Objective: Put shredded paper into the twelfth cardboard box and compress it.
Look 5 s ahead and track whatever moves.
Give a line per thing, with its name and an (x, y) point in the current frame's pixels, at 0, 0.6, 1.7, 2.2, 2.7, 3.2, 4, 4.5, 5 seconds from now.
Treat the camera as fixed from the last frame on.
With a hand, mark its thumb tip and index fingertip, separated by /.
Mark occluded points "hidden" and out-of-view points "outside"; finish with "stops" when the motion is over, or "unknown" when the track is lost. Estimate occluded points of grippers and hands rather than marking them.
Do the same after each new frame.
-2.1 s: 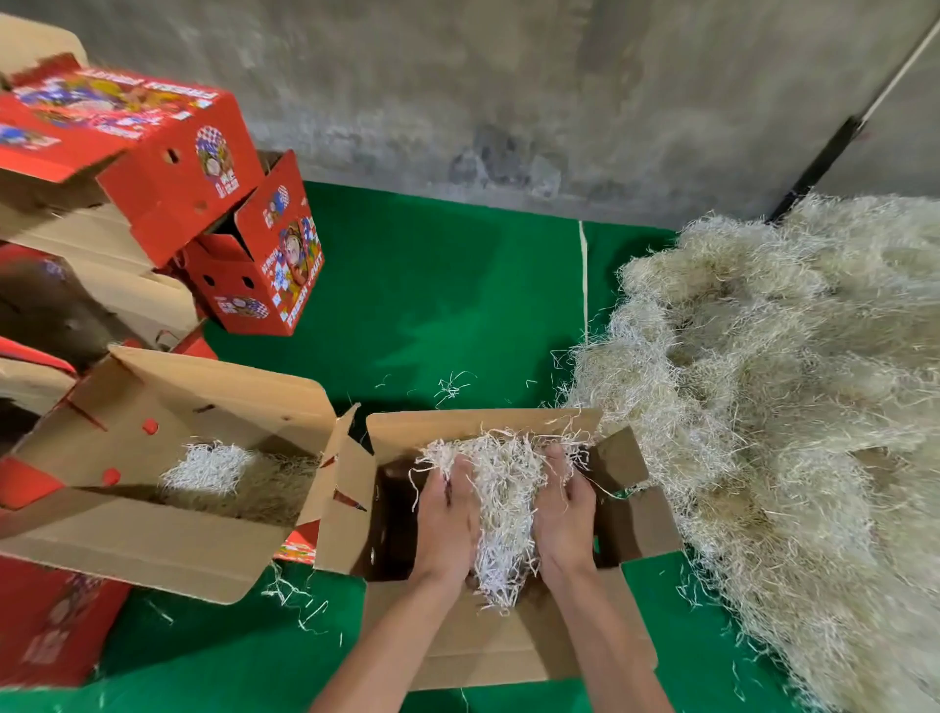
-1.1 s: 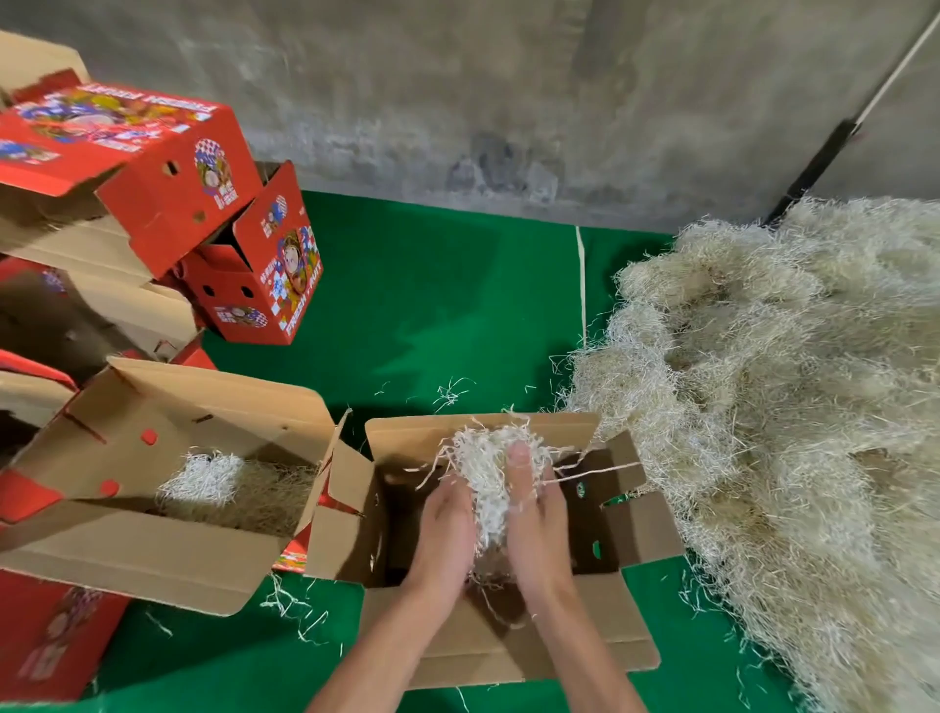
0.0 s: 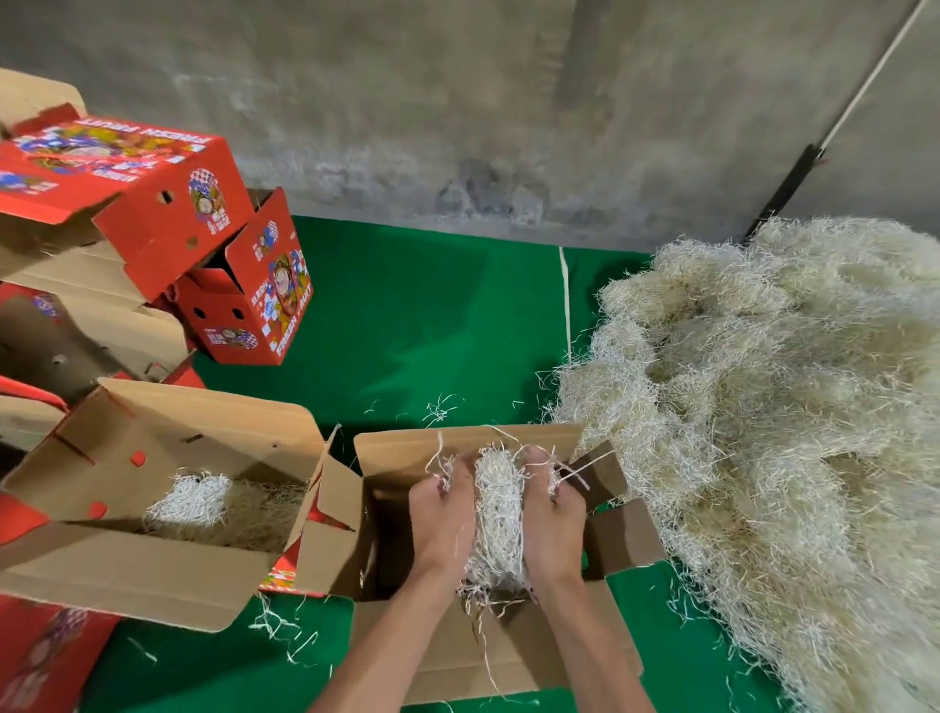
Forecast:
clump of shredded paper: (498, 517) (488, 512) (487, 501) (475, 511) (483, 511) (493, 515) (477, 465) (470, 489) (473, 491)
left hand: (470, 454)/(470, 493) (448, 463)/(454, 487) (457, 450)/(473, 456) (410, 454)/(425, 488) (412, 454)/(417, 482) (434, 443)/(414, 439) (462, 440)/(453, 432) (434, 431)/(436, 478) (417, 428)/(431, 482)
right hand: (532, 453)/(522, 500) (527, 446)/(527, 508) (515, 446)/(516, 447) (531, 431)/(531, 494) (553, 429)/(543, 489) (567, 415)/(550, 410) (523, 433)/(502, 477) (511, 442)/(495, 485) (519, 435)/(497, 493)

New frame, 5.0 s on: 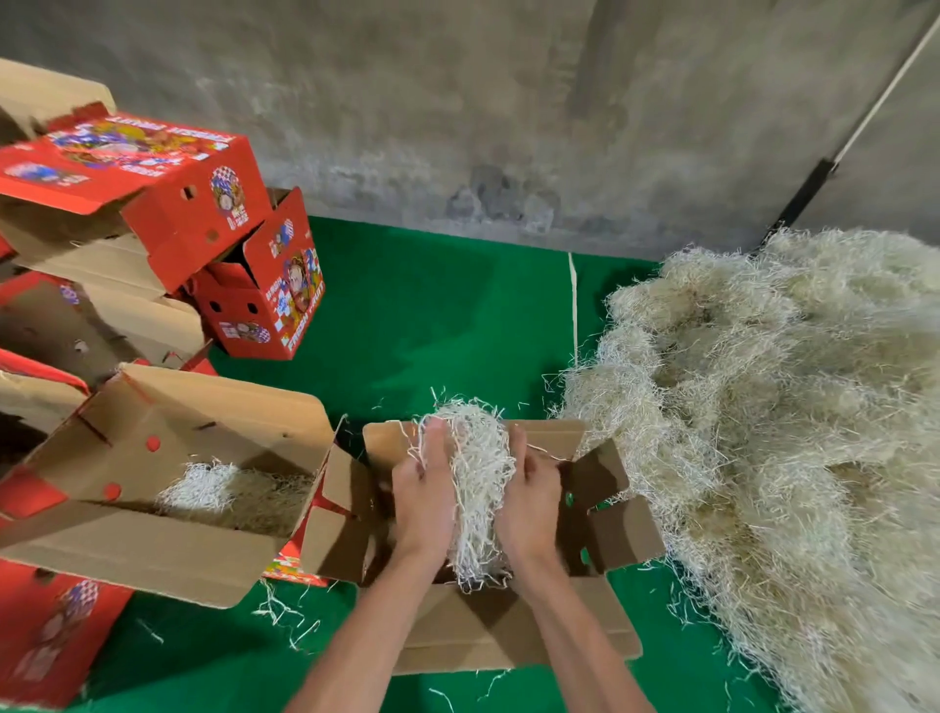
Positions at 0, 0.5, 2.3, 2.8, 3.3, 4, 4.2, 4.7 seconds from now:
clump of shredded paper: (477, 482) (461, 482) (472, 493) (479, 494) (475, 507) (473, 532) (474, 550) (468, 563)
left hand: (424, 418)/(437, 472) (380, 411)/(373, 467) (427, 436)/(430, 470) (409, 451)/(416, 473) (378, 448)/(380, 481) (435, 496)/(433, 495) (448, 521)/(454, 534) (426, 559)/(441, 530)
right hand: (524, 429)/(501, 485) (560, 430)/(542, 478) (525, 433)/(508, 486) (567, 437)/(540, 473) (603, 435)/(578, 479) (515, 501)/(503, 505) (493, 521)/(492, 531) (500, 540)/(496, 537)

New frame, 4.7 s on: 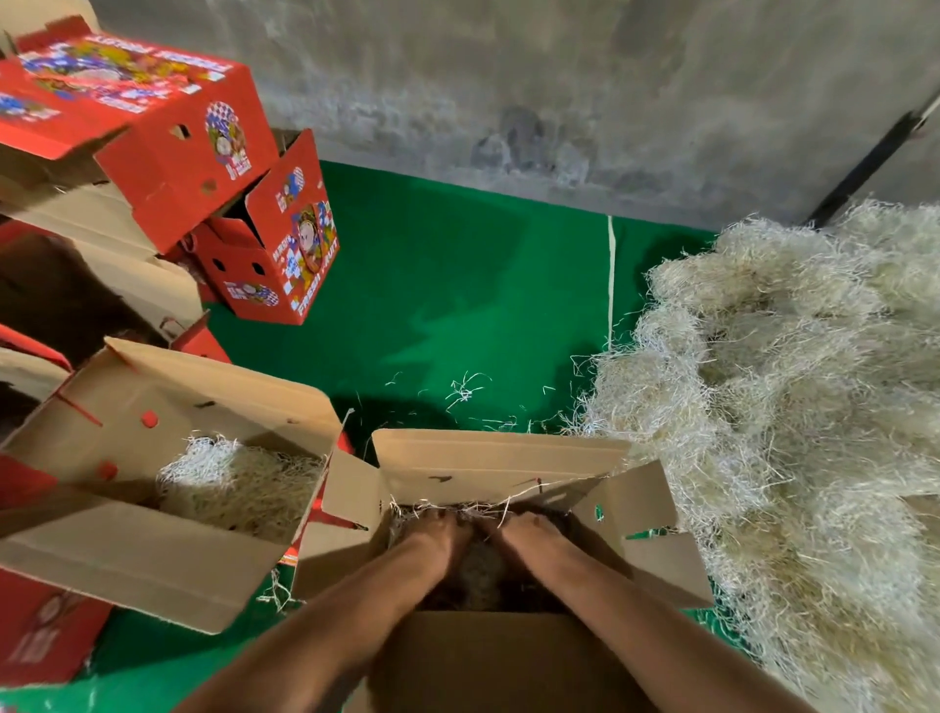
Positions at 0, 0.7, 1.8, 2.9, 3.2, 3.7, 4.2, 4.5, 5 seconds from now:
clump of shredded paper: (482, 563) (487, 580) (504, 572) (495, 577) (501, 584) (501, 584) (501, 556) (501, 588) (501, 599)
red cardboard fruit box: (499, 570) (499, 570) (499, 570) (499, 570) (499, 570) (499, 570) (499, 570) (499, 570) (520, 610)
left hand: (437, 556)/(454, 524) (450, 544)/(460, 535) (453, 571)/(460, 533) (446, 595)/(442, 531) (453, 554)/(463, 544) (438, 567)/(493, 531) (462, 585)/(458, 580) (474, 559)/(470, 553) (439, 579)/(470, 552)
right hand: (517, 543)/(513, 536) (519, 542)/(511, 538) (574, 571)/(569, 556) (559, 588)/(554, 536) (566, 555)/(551, 552) (555, 574)/(531, 523) (503, 602)/(497, 607) (547, 578)/(521, 568) (586, 592)/(556, 531)

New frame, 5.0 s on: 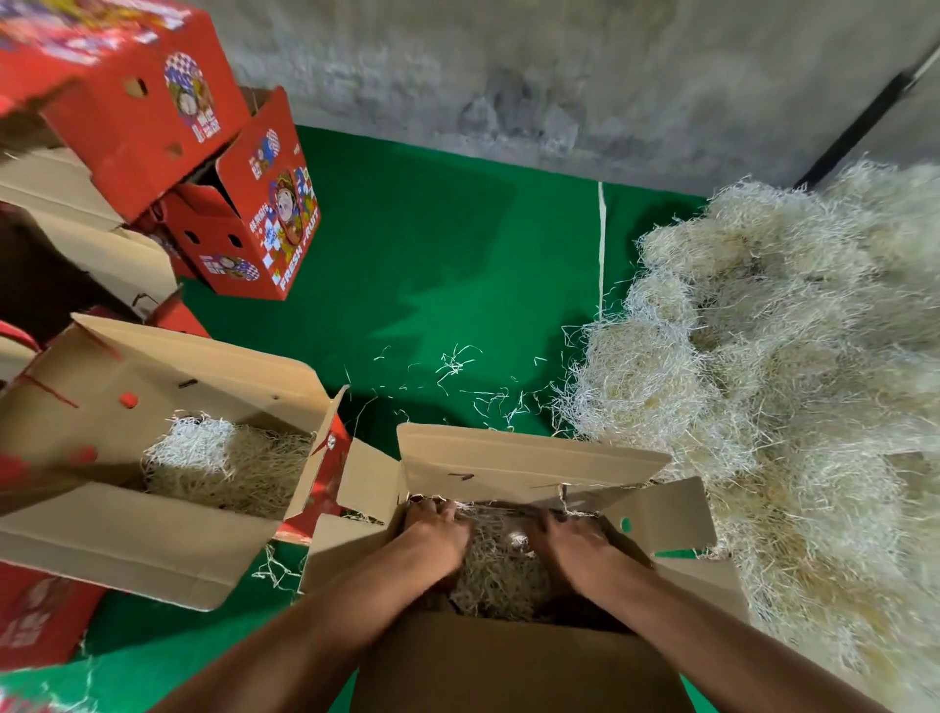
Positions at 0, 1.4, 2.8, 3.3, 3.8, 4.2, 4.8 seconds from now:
clump of shredded paper: (496, 566) (256, 656) (181, 640) (47, 605) outside outside outside
red cardboard fruit box: (517, 576) (230, 684) (129, 628) (41, 593) (9, 566) outside (11, 563)
left hand: (434, 549)/(464, 522) (144, 677)/(179, 653) (214, 543)/(241, 507) (157, 526)/(182, 493) (131, 508)/(168, 497) (208, 520)/(196, 499) (191, 490)/(170, 472)
right hand: (580, 557)/(549, 499) (312, 668)/(311, 611) (316, 616)/(296, 618) (225, 569)/(180, 567) (171, 536)/(181, 524) (294, 553)/(304, 541) (278, 469)/(259, 476)

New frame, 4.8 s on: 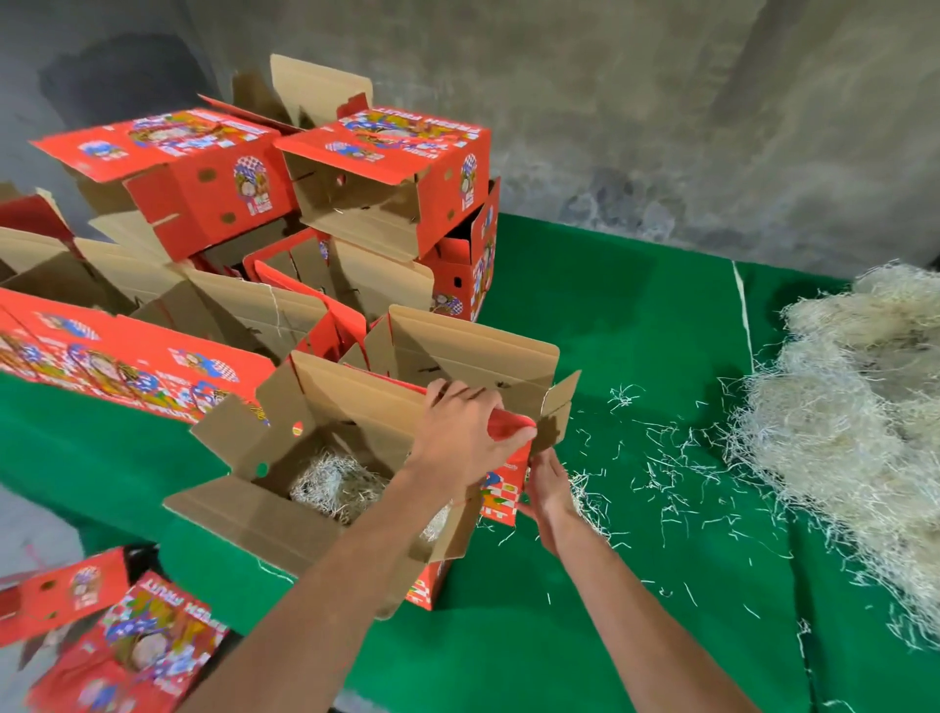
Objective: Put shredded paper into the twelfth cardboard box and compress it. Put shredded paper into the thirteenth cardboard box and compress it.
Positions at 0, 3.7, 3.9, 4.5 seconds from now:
clump of shredded paper: (352, 490) (389, 482) stops
red cardboard fruit box: (367, 478) (267, 500) stops
red cardboard fruit box: (389, 179) (389, 179) (384, 166) (414, 166)
left hand: (541, 426)/(500, 420) (460, 255)/(440, 228) (408, 216)/(387, 198) (451, 154)/(450, 153)

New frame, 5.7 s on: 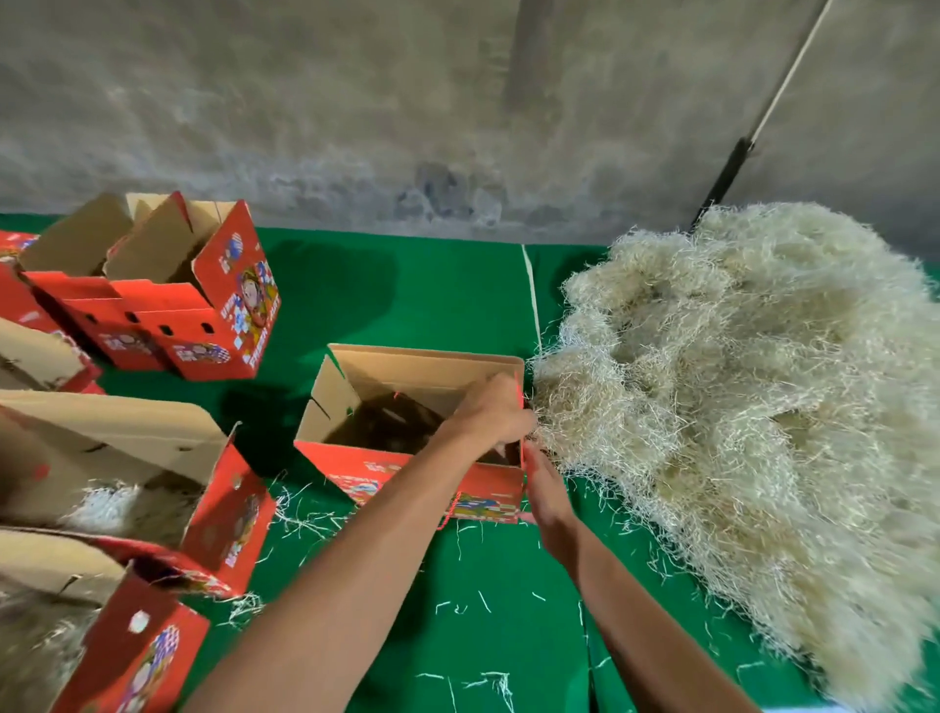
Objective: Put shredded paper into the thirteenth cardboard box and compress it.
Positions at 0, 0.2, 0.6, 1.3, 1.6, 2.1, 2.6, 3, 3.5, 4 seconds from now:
red cardboard fruit box: (419, 429) (431, 438) (433, 450) (435, 417) (435, 417) (449, 445) (443, 464) (436, 455) (444, 445) (444, 445)
clump of shredded paper: hidden hidden hidden (580, 417) (581, 421) (548, 335) (495, 258) (473, 235) (455, 278) (509, 282)
left hand: (519, 419)/(514, 426) (542, 428)/(529, 447) (541, 432)/(528, 437) (576, 331)/(567, 346) (554, 329)/(545, 343) (479, 376)/(477, 364) (437, 380)/(460, 373) (449, 349)/(446, 355) (475, 253)/(453, 257) (441, 238)/(396, 255)
right hand: (524, 440)/(502, 448) (535, 435)/(506, 444) (539, 436)/(536, 434) (549, 425)/(582, 371) (579, 408)/(573, 399) (563, 305)/(564, 282) (542, 171)/(572, 157) (543, 165)/(583, 164) (502, 188)/(500, 227) (574, 220)/(592, 256)

